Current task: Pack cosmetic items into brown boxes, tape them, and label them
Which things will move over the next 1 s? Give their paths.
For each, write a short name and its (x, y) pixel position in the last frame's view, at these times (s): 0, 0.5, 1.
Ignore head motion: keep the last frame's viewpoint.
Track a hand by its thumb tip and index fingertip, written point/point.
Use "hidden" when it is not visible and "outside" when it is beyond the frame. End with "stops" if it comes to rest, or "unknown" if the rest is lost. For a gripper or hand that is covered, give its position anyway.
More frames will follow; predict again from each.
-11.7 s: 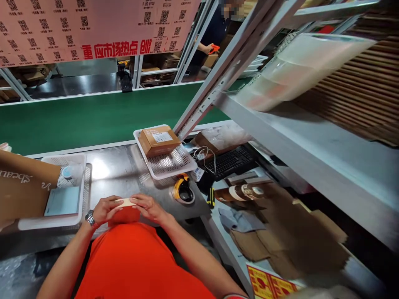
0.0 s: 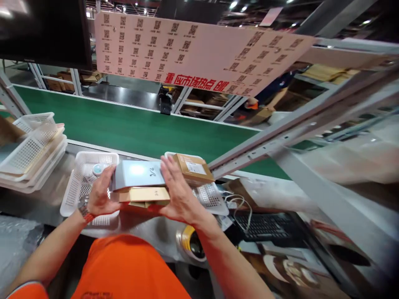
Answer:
stack of flat blue and beige cosmetic boxes: (140, 181) (158, 196) (143, 193)
left hand: (121, 194)/(112, 162) (137, 203)/(145, 180) (130, 200)/(134, 182)
right hand: (155, 200)/(165, 162) (171, 208)/(167, 184) (153, 208)/(147, 187)

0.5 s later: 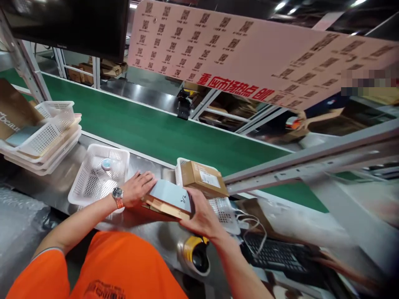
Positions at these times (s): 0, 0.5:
stack of flat blue and beige cosmetic boxes: (168, 199) (151, 194)
left hand: (144, 203)/(156, 181) (137, 199)/(143, 181)
right hand: (180, 215)/(179, 189) (160, 211)/(155, 188)

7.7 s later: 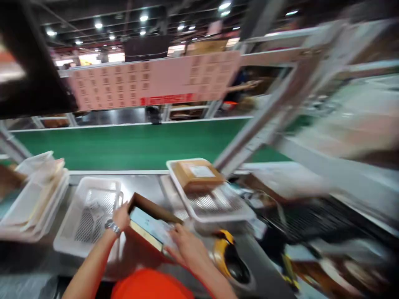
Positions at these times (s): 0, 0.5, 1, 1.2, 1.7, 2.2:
brown cardboard packing box: (152, 228) (156, 228) (158, 234) stops
small round blue-lidded cosmetic jar: (170, 241) hidden hidden hidden (172, 254) hidden
left hand: (128, 213)/(131, 203) (136, 214)/(136, 207) (136, 217)/(135, 208) (135, 217)/(136, 208) (135, 219)/(136, 207) (153, 258)/(141, 233)

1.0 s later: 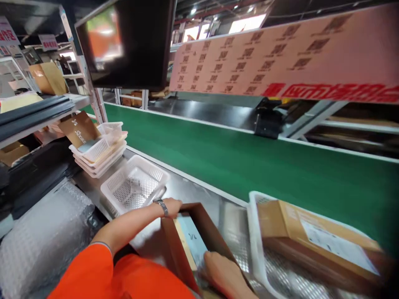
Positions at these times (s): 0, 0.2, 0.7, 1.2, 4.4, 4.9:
brown cardboard packing box: (196, 249) (200, 250) (200, 251) (198, 251) (207, 269) (206, 275)
yellow and black tape dispenser: outside outside outside outside (227, 266) (216, 261)
left hand: (177, 215)/(180, 207) (176, 215)/(180, 208) (176, 216)/(181, 208) (179, 259)/(175, 232) (195, 217)/(192, 209) (211, 229)/(202, 232)
right hand: (208, 266)/(207, 265) (196, 270)/(198, 281) (205, 276)/(254, 278) unknown

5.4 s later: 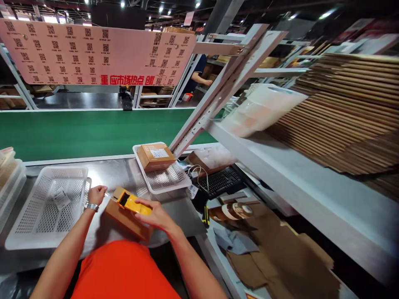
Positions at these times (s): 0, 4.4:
yellow and black tape dispenser: (133, 205) (184, 217)
white shipping label: (60, 199) (128, 200)
right hand: (135, 217)/(132, 203) (135, 204)/(138, 217)

